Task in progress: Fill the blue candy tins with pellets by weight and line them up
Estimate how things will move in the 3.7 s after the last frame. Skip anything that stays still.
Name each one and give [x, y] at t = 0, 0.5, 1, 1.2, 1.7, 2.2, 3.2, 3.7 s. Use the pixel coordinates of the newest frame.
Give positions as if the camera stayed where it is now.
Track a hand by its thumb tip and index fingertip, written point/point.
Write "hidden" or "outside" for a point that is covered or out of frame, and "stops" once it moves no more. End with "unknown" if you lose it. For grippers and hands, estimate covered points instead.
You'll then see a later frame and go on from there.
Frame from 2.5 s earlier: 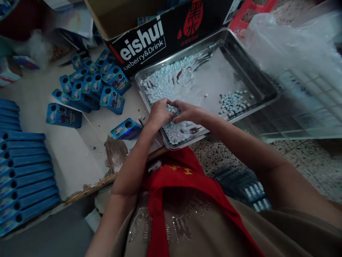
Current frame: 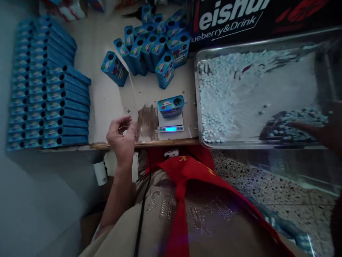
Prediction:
blue candy tin: [171, 106] [171, 106] [171, 107] [205, 96] [210, 82] [174, 107] [170, 111] [170, 111]
left hand: [135, 121]/[132, 117] [144, 125]/[141, 118] [174, 113]/[168, 100] [192, 100]/[202, 93] [203, 88]/[200, 76] [174, 113]/[166, 102] [133, 114]/[126, 110] [142, 115]/[136, 109]

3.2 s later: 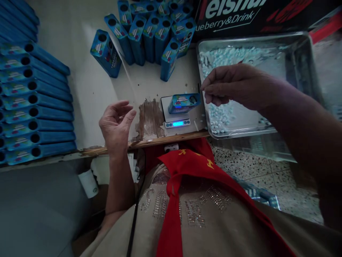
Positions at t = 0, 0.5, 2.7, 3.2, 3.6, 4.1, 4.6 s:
blue candy tin: [184, 103] [184, 103] hidden [30, 40] stops
blue candy tin: [106, 54] [106, 54] [99, 58] [170, 94] [181, 94] stops
left hand: [137, 108]/[127, 104] [148, 109]/[139, 103] unknown
right hand: [198, 92]/[203, 91] [192, 93]/[198, 96] [106, 45]/[107, 58] [177, 95]/[177, 102] [241, 106]/[243, 104] [213, 129]/[206, 121] [210, 130]/[211, 130]

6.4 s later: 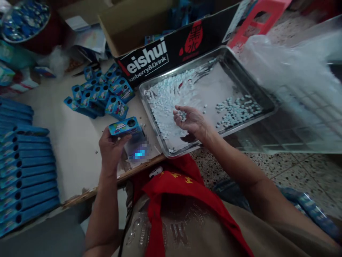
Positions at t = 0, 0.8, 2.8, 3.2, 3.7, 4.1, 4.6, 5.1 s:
blue candy tin: [125, 128] [229, 86] [195, 71] [122, 134] [131, 144] stops
handful of pale blue pellets: [181, 115] [226, 97] [225, 91] [249, 96] [218, 106] [189, 116] [142, 132] [132, 133]
left hand: [132, 134]/[120, 129] [221, 78]/[228, 81] [199, 77]/[191, 70] [132, 138]/[119, 130] [129, 152]/[114, 142] [108, 158]/[99, 155] [110, 159]/[105, 157] [113, 158]/[107, 156]
right hand: [177, 105]/[179, 105] [233, 91]/[228, 87] [228, 83]/[229, 77] [244, 94]/[246, 90] unknown

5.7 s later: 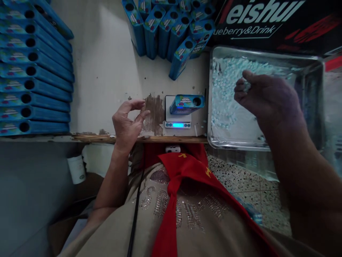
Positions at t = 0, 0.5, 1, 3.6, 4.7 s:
handful of pale blue pellets: [244, 86] [228, 95] hidden hidden hidden
left hand: [149, 110]/[143, 103] [159, 108]/[153, 99] [167, 112]/[156, 100] [117, 73]/[114, 65] [148, 108]/[146, 95]
right hand: [234, 80]/[244, 77] [215, 84]/[218, 89] [193, 100]/[192, 99] [269, 101]/[265, 98] [237, 103]/[247, 90]

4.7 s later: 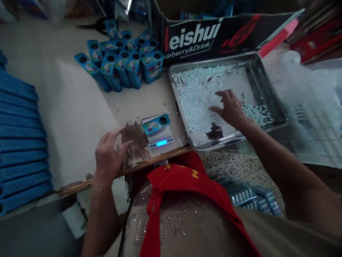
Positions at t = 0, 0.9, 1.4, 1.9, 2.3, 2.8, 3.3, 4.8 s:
blue candy tin: [156, 125] [156, 125] [156, 125] [156, 125] [156, 125] [174, 114] [225, 95] [160, 127]
handful of pale blue pellets: hidden hidden hidden [207, 94] [209, 97] [213, 91] [260, 82] [195, 110]
left hand: [130, 140]/[124, 129] [132, 136]/[133, 134] [134, 134]/[134, 131] [135, 134]/[133, 131] [143, 137]/[135, 130] [176, 119]/[172, 106] [220, 103]/[224, 91] [139, 139]/[122, 124]
right hand: [208, 107]/[212, 94] [181, 93]/[182, 96] unknown

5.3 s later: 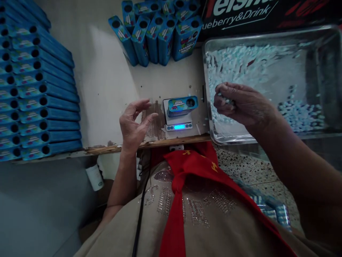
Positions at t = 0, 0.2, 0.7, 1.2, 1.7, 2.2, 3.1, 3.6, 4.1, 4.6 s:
handful of pale blue pellets: [227, 101] [224, 100] [200, 95] [216, 88] [215, 97] [205, 94] [205, 90] [205, 88] [204, 96] hidden
left hand: [159, 115]/[148, 100] [162, 115]/[150, 100] [163, 119]/[152, 102] [159, 116]/[146, 101] [157, 118]/[145, 102] [155, 120]/[142, 104] [158, 121]/[145, 104] [157, 121]/[145, 106] stops
right hand: [213, 90]/[217, 93] [210, 87]/[217, 96] [183, 107]/[187, 103] [195, 81]/[207, 82] [196, 89]/[203, 95] [185, 110]/[189, 104] [183, 90]/[195, 96] [177, 102]/[190, 99] [185, 91]/[189, 94] [188, 97]/[189, 94]

